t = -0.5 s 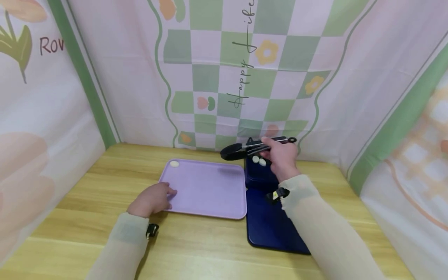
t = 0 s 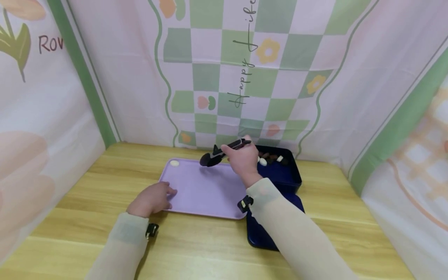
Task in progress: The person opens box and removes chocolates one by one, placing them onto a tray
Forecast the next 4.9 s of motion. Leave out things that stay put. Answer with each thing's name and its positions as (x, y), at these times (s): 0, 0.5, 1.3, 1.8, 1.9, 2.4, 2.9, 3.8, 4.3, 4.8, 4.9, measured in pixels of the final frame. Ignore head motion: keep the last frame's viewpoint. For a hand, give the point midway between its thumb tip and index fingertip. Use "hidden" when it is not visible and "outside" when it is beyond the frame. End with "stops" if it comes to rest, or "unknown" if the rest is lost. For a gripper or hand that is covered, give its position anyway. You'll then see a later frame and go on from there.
black kitchen tongs: (225, 152) (218, 153) (216, 153) (216, 153) (217, 153) (227, 149) (277, 138) (291, 150) stops
right hand: (239, 144) (230, 150) (228, 148) (229, 148) (229, 148) (243, 144) (295, 131) (305, 145) stops

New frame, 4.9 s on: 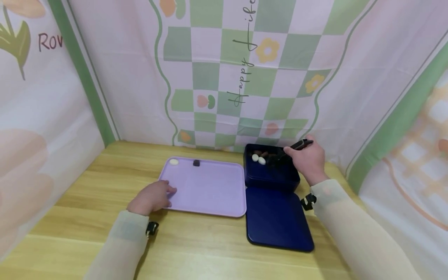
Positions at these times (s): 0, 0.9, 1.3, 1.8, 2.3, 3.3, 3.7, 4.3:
black kitchen tongs: (290, 150) (294, 154) (300, 154) (289, 145) (262, 148) (237, 155) stops
right hand: (302, 147) (306, 146) (318, 146) (310, 139) (279, 139) (249, 152) (246, 154) (244, 153)

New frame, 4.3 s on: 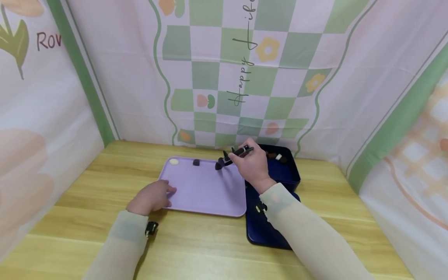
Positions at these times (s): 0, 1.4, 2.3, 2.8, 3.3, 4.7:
black kitchen tongs: (234, 156) (257, 144) (281, 149) (280, 151) (281, 153) (297, 151)
right hand: (244, 153) (268, 139) (294, 145) (292, 147) (293, 149) (311, 142)

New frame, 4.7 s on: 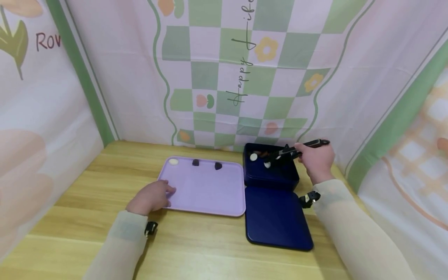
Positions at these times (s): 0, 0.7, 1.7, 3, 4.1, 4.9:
black kitchen tongs: (295, 151) (250, 149) (242, 155) (278, 146) (285, 150) (280, 151)
oval white chocolate: (267, 165) (228, 165) (236, 170) stops
round white chocolate: (253, 156) (253, 156) (253, 156) (253, 156) (258, 159) (263, 162)
right hand: (309, 142) (264, 143) (251, 154) (292, 142) (296, 142) (287, 146)

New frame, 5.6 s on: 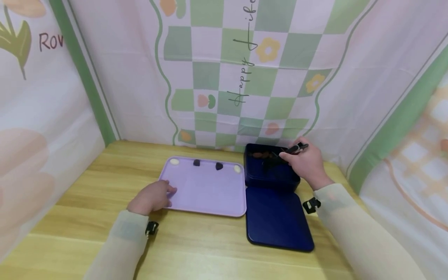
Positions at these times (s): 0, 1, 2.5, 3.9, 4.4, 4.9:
black kitchen tongs: (286, 154) (285, 146) (194, 160) (219, 148) (276, 142) (294, 148)
round white chocolate: hidden (247, 150) (171, 169) (168, 171) stops
right hand: (294, 151) (302, 140) (212, 155) (236, 145) (290, 137) (303, 147)

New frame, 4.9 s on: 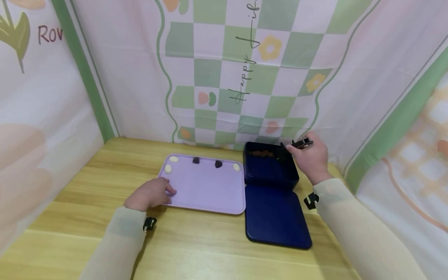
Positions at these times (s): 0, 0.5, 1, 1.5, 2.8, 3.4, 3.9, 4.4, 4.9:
black kitchen tongs: (294, 147) (291, 149) (292, 148) (287, 151) (287, 157) (300, 155) (287, 146) (240, 149) (215, 158)
small dark chocolate: hidden hidden hidden hidden hidden hidden hidden (210, 159) (194, 168)
right hand: (303, 146) (299, 150) (299, 149) (303, 144) (297, 154) (318, 146) (304, 139) (257, 143) (226, 154)

